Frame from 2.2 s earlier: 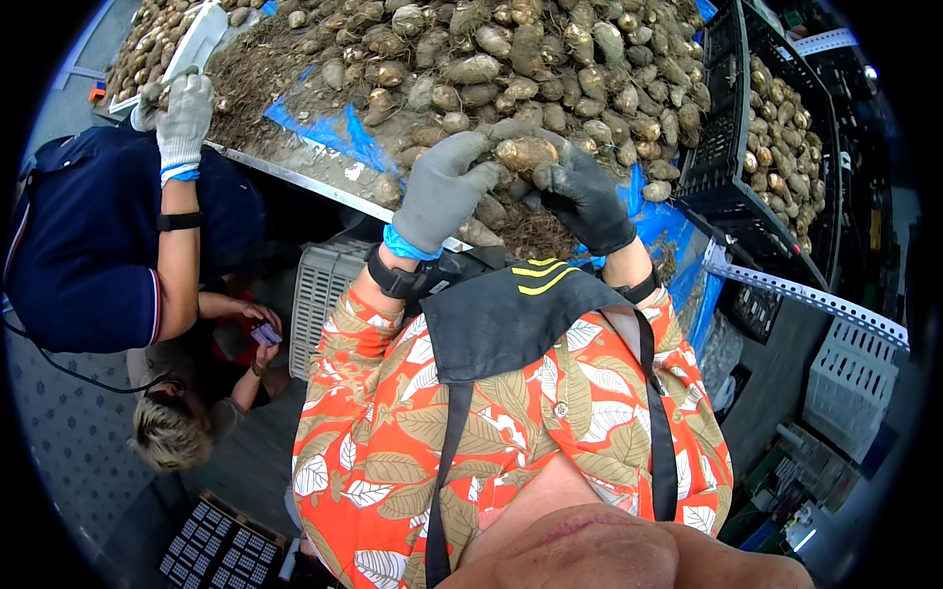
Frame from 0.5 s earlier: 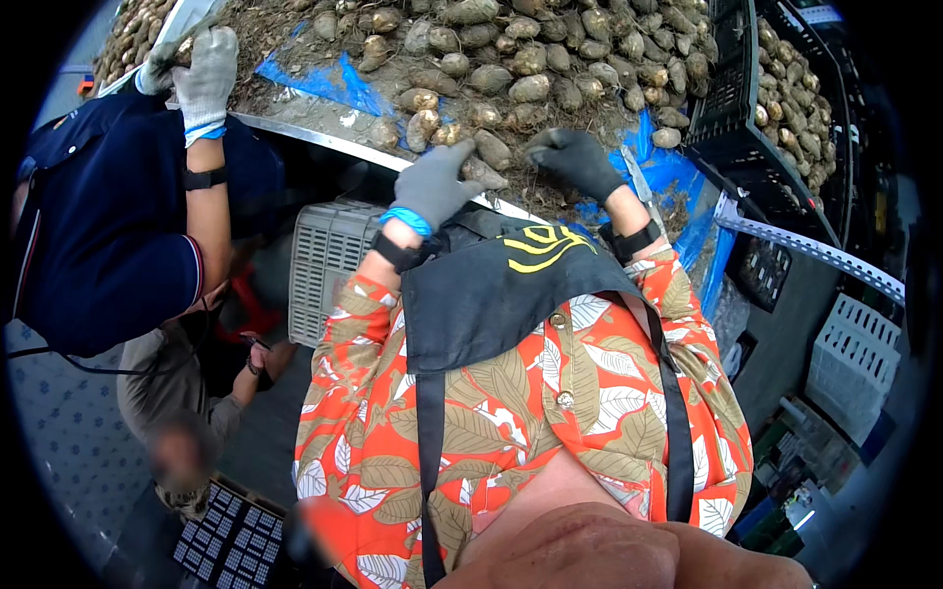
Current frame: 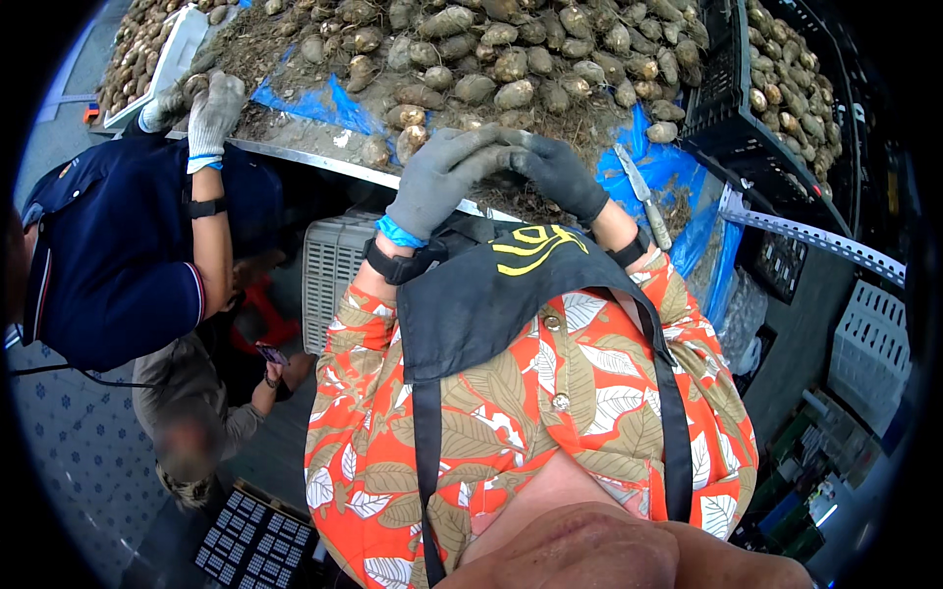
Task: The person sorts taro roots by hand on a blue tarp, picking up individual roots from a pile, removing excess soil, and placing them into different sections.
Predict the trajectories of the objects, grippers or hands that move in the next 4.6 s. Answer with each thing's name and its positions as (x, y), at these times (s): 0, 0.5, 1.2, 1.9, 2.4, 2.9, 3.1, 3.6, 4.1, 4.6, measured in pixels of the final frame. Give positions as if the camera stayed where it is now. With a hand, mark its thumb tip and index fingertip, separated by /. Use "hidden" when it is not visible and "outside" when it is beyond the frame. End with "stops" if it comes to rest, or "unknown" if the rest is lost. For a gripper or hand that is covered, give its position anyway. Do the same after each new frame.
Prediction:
tapered taro root with white end: (474, 160) (484, 146) (479, 134) (444, 206) (470, 152) (504, 113) (484, 122) (488, 144) (524, 142) (493, 144)
left hand: (479, 169)/(485, 136) (443, 134)/(460, 147) (497, 174)/(496, 165) (440, 126)/(433, 125) (476, 151)/(469, 144) (480, 160)/(484, 144) (482, 148)/(488, 121) (499, 164)/(488, 148) (473, 163)/(463, 168) (489, 159)/(490, 127)
right hand: (503, 165)/(490, 144) (515, 163)/(489, 127) (500, 149)/(497, 106) (497, 204)/(471, 154) (523, 163)/(510, 130) (542, 129)/(506, 119) (529, 133)/(504, 113) (503, 143)/(504, 112) (544, 132)/(528, 121) (518, 159)/(509, 96)

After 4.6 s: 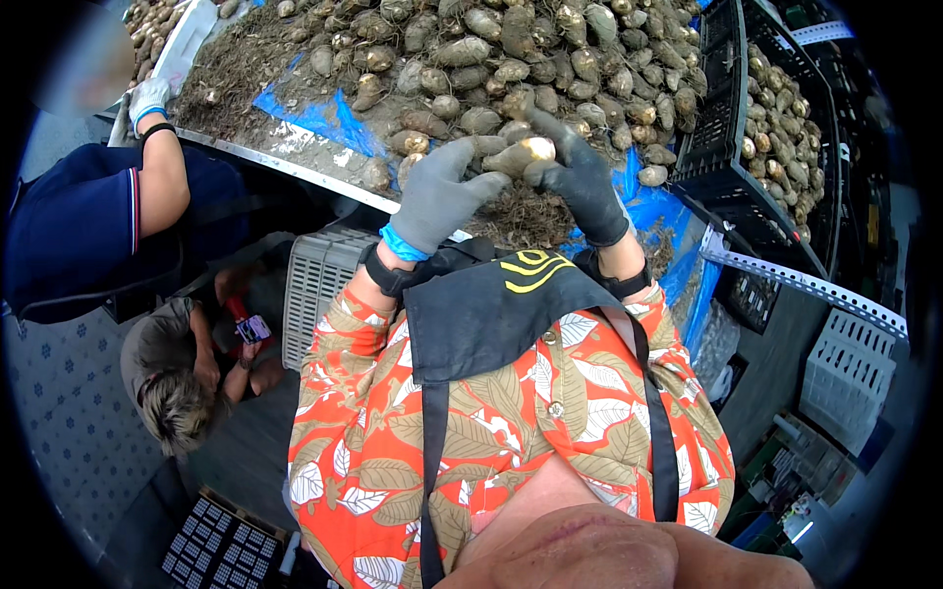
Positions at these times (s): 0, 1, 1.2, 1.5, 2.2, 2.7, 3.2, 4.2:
curved taro root with white end: (408, 169) (408, 169) (408, 169) (429, 153) (557, 138) (571, 143) (569, 156) (538, 176)
left hand: (493, 178)/(497, 149) (387, 179)/(387, 165) (391, 183)/(387, 175) (434, 176)/(423, 146) (485, 157)/(475, 139) (519, 195)/(507, 189) (485, 159)/(493, 133) (484, 196)/(480, 193)
right hand: (522, 180)/(518, 122) outside (484, 46)/(466, 40) (500, 150)/(490, 142) (504, 175)/(504, 129) (512, 169)/(522, 119) (525, 186)/(502, 148) (521, 227)/(488, 171)

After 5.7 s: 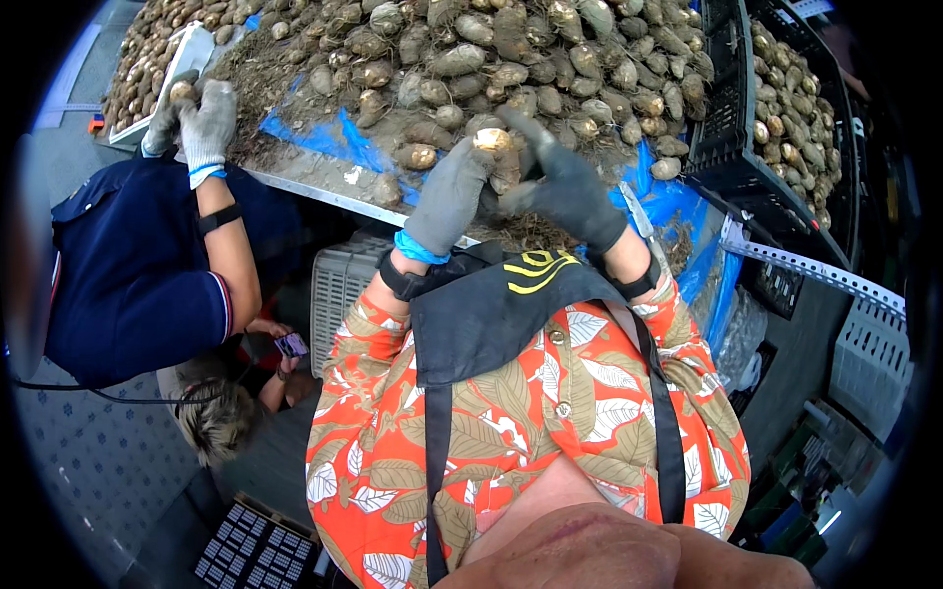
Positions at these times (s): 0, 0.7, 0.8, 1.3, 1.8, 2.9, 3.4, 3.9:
curved taro root with white end: (497, 156) (503, 146) (499, 144) (497, 137) (481, 134) (499, 169) (514, 131) hidden
left hand: (486, 157)/(489, 142) (503, 170)/(511, 152) (506, 169)/(509, 148) (496, 158)/(495, 133) (493, 158)/(483, 134) (453, 127)/(451, 129) (404, 178)/(396, 164) (430, 201)/(427, 178)
right hand: (507, 187)/(510, 125) (514, 167)/(502, 122) (513, 159)/(509, 121) (511, 160)/(519, 147) (523, 164)/(522, 161) (508, 177)/(494, 108) (524, 133)/(511, 111) (494, 147)/(495, 140)

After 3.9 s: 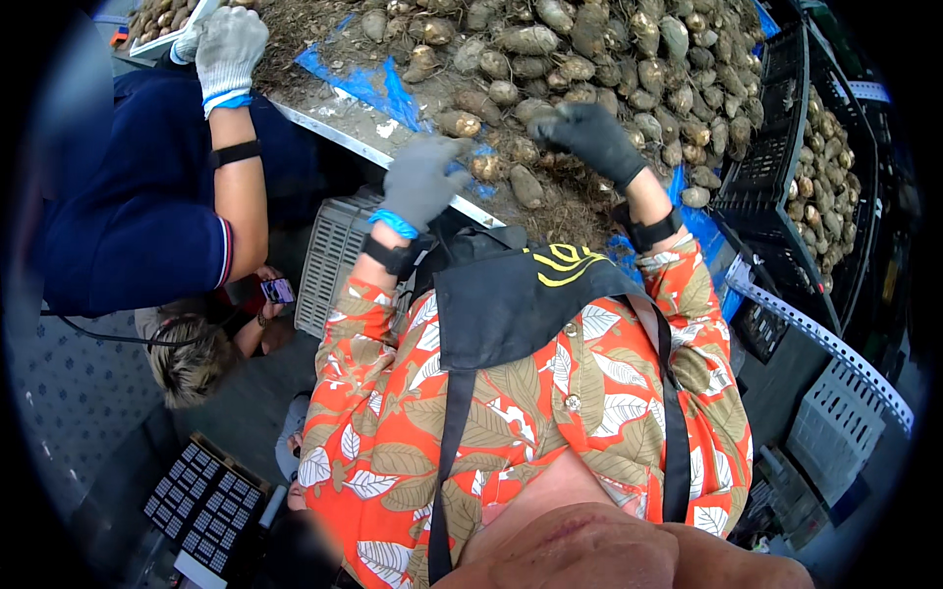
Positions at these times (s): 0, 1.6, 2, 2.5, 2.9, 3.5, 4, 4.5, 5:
plump taro root with pale end: (486, 166) (533, 161) (564, 143) (561, 134) (569, 125) (532, 210) (554, 144) (553, 147) (522, 109)
left hand: (462, 170)/(464, 146) (508, 130)/(515, 133) (534, 139)/(541, 126) (524, 133)/(529, 128) (540, 175)/(542, 170) (519, 112)/(509, 108) (546, 150)/(565, 129) (544, 149)/(558, 138) (520, 122)/(541, 99)
right hand: (543, 132)/(543, 125) (538, 182)/(535, 131) (583, 168)/(568, 125) (564, 157)/(564, 111) (567, 155)/(587, 106) (547, 219)/(529, 162) (575, 152)/(560, 128) (577, 150)/(572, 107) (598, 157)/(594, 133)

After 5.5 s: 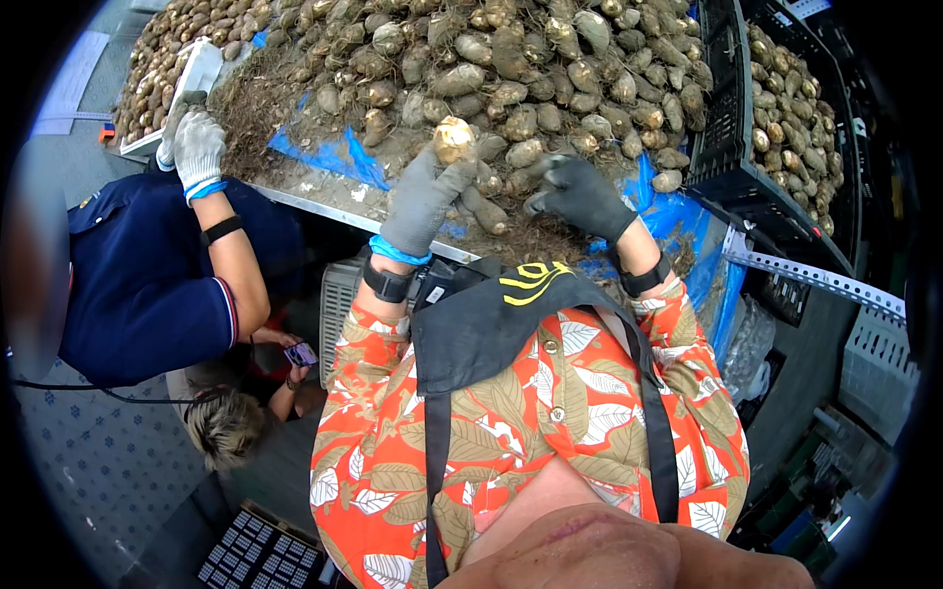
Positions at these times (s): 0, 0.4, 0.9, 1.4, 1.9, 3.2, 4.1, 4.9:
plump taro root with pale end: (454, 143) (502, 156) (503, 162) (489, 192) (496, 183) (479, 186) (482, 185) hidden
left hand: (477, 167)/(479, 144) (490, 163)/(488, 128) (467, 166)/(471, 158) (450, 154)/(449, 154) (467, 163)/(470, 154) (443, 173)/(449, 168) (469, 188)/(467, 181) (403, 212)/(392, 204)
right hand: (532, 191)/(532, 186) (510, 159)/(497, 148) (510, 179)/(505, 130) (490, 214)/(487, 134) (498, 207)/(501, 120) (481, 213)/(473, 138) (477, 191)/(470, 130) (426, 53)/(407, 48)

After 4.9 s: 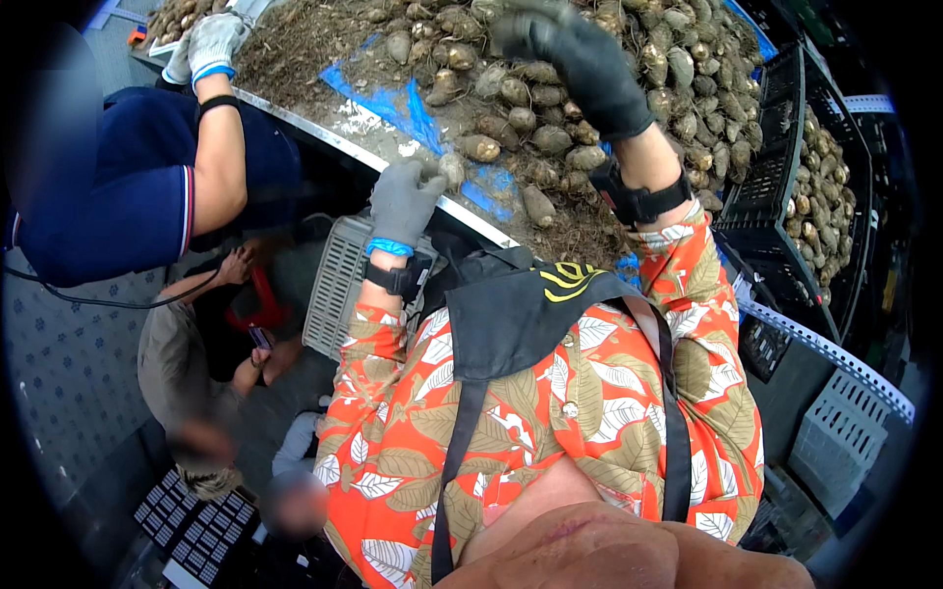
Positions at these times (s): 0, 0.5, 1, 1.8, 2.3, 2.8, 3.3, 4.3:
round taro root: (449, 171) (491, 181) (525, 180) (553, 170) (567, 159) (561, 149) (565, 153) (549, 138)
left hand: (439, 181)/(429, 169) (487, 196)/(493, 167) (529, 203)/(532, 155) (530, 143)/(538, 128) (558, 178)/(567, 156) (550, 149)/(577, 137) (566, 169)/(569, 138) (538, 171)/(549, 118)
right hand: (528, 32)/(509, 21) (498, 193)/(483, 147) (555, 155)/(545, 149) (557, 197)/(564, 154) (571, 181)/(580, 140) (589, 192)/(600, 192) (578, 173)/(571, 144) (582, 181)/(575, 156)

